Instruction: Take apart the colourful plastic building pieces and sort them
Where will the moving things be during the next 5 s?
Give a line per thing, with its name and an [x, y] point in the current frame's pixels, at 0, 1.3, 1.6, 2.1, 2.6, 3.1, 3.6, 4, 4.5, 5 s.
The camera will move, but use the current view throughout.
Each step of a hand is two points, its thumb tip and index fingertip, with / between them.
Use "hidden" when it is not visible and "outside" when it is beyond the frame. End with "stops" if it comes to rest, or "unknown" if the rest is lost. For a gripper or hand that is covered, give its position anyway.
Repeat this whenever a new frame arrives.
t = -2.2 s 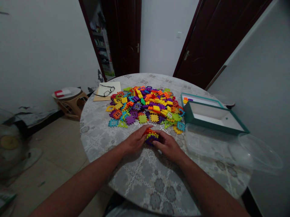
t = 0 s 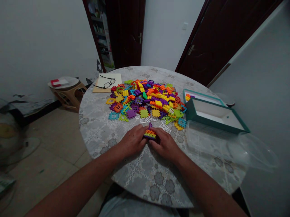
stack of purple, green, orange and red gear tiles: [150, 134] [201, 108] [196, 107] stops
left hand: [146, 139]/[151, 130] [143, 135]/[146, 129] [143, 135]/[146, 130] [143, 135]/[146, 131] [143, 136]/[145, 132] [143, 135]/[146, 132] [128, 119]/[130, 116] [123, 116]/[122, 111] [140, 123]/[142, 117] [151, 134]/[152, 129]
right hand: [151, 141]/[147, 129] [199, 107]/[201, 108] [192, 106]/[193, 108] [192, 104]/[192, 105] [193, 104]/[194, 106] [194, 104]/[195, 107] [177, 137]/[170, 130] [159, 163]/[151, 160] [158, 157]/[152, 155] [161, 150]/[155, 147]

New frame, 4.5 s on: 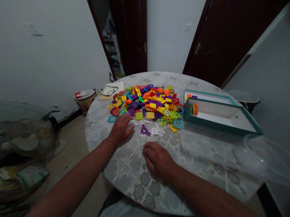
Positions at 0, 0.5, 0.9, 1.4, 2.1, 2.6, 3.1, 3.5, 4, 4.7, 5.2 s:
purple triangular piece: [145, 131] [145, 132] [144, 135] [161, 125] [177, 133] [187, 139] stops
left hand: [133, 126]/[135, 120] [143, 135]/[145, 131] [143, 134]/[142, 134] [135, 128]/[137, 127] [122, 118]/[116, 110] [138, 126]/[137, 115] [152, 128]/[154, 124] [143, 121]/[143, 114] [141, 118]/[143, 118] [145, 127]/[149, 124] [143, 128]/[147, 121]
right hand: [147, 159]/[142, 156] [151, 151]/[145, 148] [146, 140]/[143, 129] [162, 127]/[161, 123] [170, 128]/[172, 130] [156, 136]/[156, 134] [155, 136]/[154, 129] [155, 136]/[153, 128] [155, 131]/[152, 124] [150, 132]/[147, 131] [153, 131]/[152, 127]

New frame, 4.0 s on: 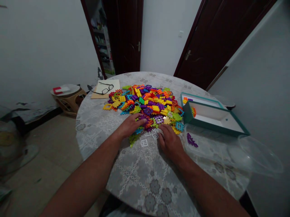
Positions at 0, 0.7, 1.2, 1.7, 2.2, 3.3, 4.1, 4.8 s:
stack of purple, teal, orange and green gear tiles: hidden [148, 130] [148, 130] [152, 131] [149, 129] [143, 118] [148, 132] [149, 133]
left hand: [146, 120]/[146, 120] [151, 130]/[155, 127] [149, 131]/[152, 124] [151, 134]/[159, 125] [146, 129]/[153, 119] [144, 124]/[148, 113] [149, 137]/[153, 133] [151, 139]/[153, 135]
right hand: [160, 134]/[157, 127] [156, 135]/[152, 134] [159, 133]/[157, 130] [158, 134]/[156, 132] [162, 132]/[160, 128] [160, 136]/[159, 131] [159, 138]/[161, 140] [162, 133]/[162, 126]

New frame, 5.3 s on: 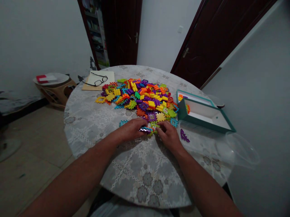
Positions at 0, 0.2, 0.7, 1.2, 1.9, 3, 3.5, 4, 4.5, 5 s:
stack of purple, teal, orange and green gear tiles: [145, 129] [146, 130] [149, 129] [149, 130] [152, 130] hidden hidden [191, 110] stops
left hand: [147, 133]/[147, 131] [147, 134]/[149, 130] [147, 136]/[153, 125] [145, 135]/[153, 125] [145, 134]/[152, 126] [147, 127]/[150, 125] [146, 125]/[149, 123] [138, 112]/[139, 112] [143, 126]/[144, 118] [141, 126]/[146, 119]
right hand: [157, 128]/[156, 126] [157, 129]/[156, 128] [156, 131]/[152, 128] [151, 136]/[150, 128] [151, 137]/[148, 128] unknown

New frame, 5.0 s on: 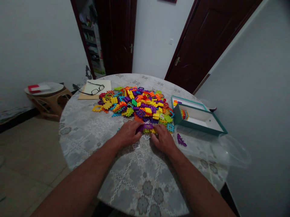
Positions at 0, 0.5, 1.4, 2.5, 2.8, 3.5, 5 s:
stack of yellow, purple and green gear tiles: [146, 128] [146, 130] [136, 129] [144, 137] stops
left hand: [140, 133]/[144, 126] [143, 130]/[147, 127] [137, 128]/[139, 127] [141, 138]/[144, 134] stops
right hand: [153, 133]/[151, 128] [153, 131]/[149, 130] [148, 136]/[150, 131] [149, 136]/[147, 137] [154, 131]/[154, 123] [154, 132]/[151, 133] [155, 132]/[153, 132]

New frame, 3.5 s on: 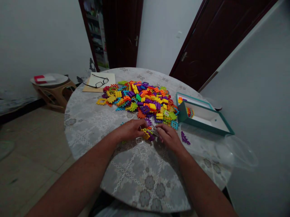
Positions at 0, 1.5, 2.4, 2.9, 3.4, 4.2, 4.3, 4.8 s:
left hand: [144, 135]/[147, 131] [144, 133]/[146, 131] [145, 134]/[150, 130] [145, 134]/[149, 130] [143, 133]/[151, 124] [142, 134]/[152, 118] [143, 135]/[153, 118] [142, 132]/[150, 117]
right hand: [157, 128]/[154, 129] [159, 128]/[156, 128] [156, 131]/[151, 129] [149, 138]/[146, 125] [147, 136]/[146, 123] [152, 135]/[146, 126] [150, 133]/[146, 125] [149, 132]/[146, 125]

